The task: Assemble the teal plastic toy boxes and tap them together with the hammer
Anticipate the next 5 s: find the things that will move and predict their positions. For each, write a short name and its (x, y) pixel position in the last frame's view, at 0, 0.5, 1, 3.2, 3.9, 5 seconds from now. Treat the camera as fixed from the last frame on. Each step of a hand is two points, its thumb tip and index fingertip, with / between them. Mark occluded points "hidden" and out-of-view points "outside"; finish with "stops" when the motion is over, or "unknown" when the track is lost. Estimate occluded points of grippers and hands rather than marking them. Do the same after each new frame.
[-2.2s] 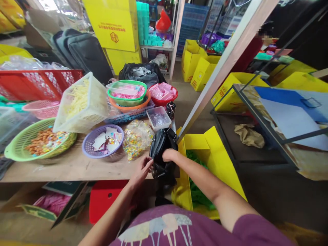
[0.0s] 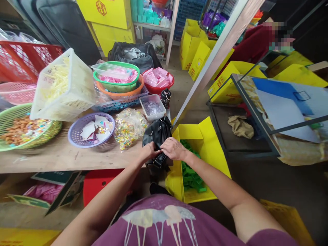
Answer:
left hand: (160, 151)/(155, 149) (143, 150)/(141, 153) (142, 147)/(140, 149) unknown
right hand: (162, 152)/(162, 151) (169, 153)/(172, 155) (150, 140)/(152, 140) unknown

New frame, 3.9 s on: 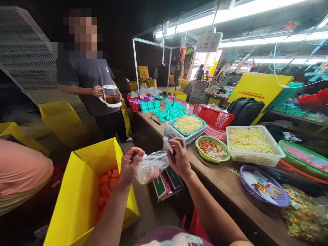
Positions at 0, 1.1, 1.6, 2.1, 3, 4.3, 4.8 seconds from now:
clear plastic bag: (152, 164) (146, 164) (146, 169) (149, 169) (142, 144) (129, 133) (127, 135)
stack of paper cups: (150, 174) hidden hidden (143, 161) (137, 140) (124, 132) hidden
left hand: (142, 151)/(141, 154) (136, 151)/(138, 150) (136, 162)/(136, 154) (149, 172)/(145, 154) (140, 146)/(136, 138) (129, 132)/(125, 132) unknown
right hand: (165, 151)/(164, 145) (146, 168)/(146, 170) (153, 158)/(153, 163) (141, 153)/(141, 153) (136, 132)/(138, 133) unknown

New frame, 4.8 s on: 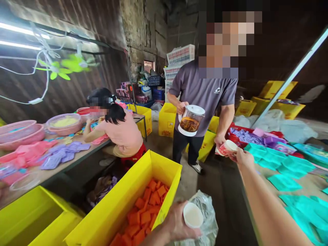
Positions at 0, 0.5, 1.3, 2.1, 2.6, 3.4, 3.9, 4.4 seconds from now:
clear plastic bag: (194, 231) (185, 242) hidden hidden hidden hidden hidden hidden

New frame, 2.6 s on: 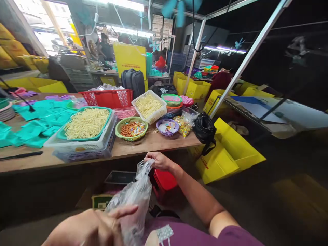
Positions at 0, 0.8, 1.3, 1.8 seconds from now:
clear plastic bag: (131, 205) (162, 187) (140, 200) (151, 200)
stack of paper cups: (132, 219) (178, 191) (168, 197) (157, 205)
right hand: (144, 160)/(148, 163) (157, 176)/(158, 169) (146, 212)/(143, 191) (148, 171)/(144, 179)

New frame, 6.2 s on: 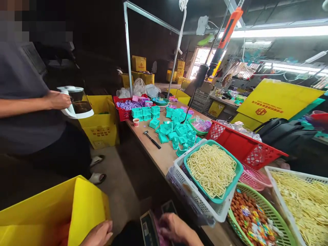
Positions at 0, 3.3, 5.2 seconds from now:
red and white paper cup: (136, 122) outside outside
left hand: (108, 233)/(110, 234) outside (135, 139)/(135, 140)

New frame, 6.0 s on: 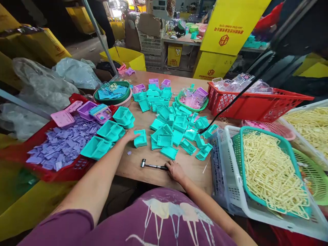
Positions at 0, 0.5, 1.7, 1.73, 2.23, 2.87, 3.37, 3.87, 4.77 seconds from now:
small black-handled hammer: (155, 166) (161, 162) (161, 162) (161, 162) (161, 162) (161, 162) (162, 162) (162, 162) (144, 151)
teal plastic toy box: (140, 138) (140, 146) (143, 153) (143, 153) (142, 146) (143, 145) (138, 147) stops
left hand: (141, 133)/(137, 130) (132, 144)/(131, 144) (146, 157)/(144, 148) (145, 157)/(143, 148) (141, 154)/(141, 132) (145, 152)/(146, 140) (139, 143)/(139, 138) unknown
right hand: (168, 169)/(166, 167) (137, 146)/(147, 141) (137, 144)/(139, 142) (137, 144)/(138, 142) (136, 151)/(150, 132) (134, 144)/(141, 138) (147, 158)/(153, 143) (167, 167)/(168, 168) (151, 158)/(152, 159)

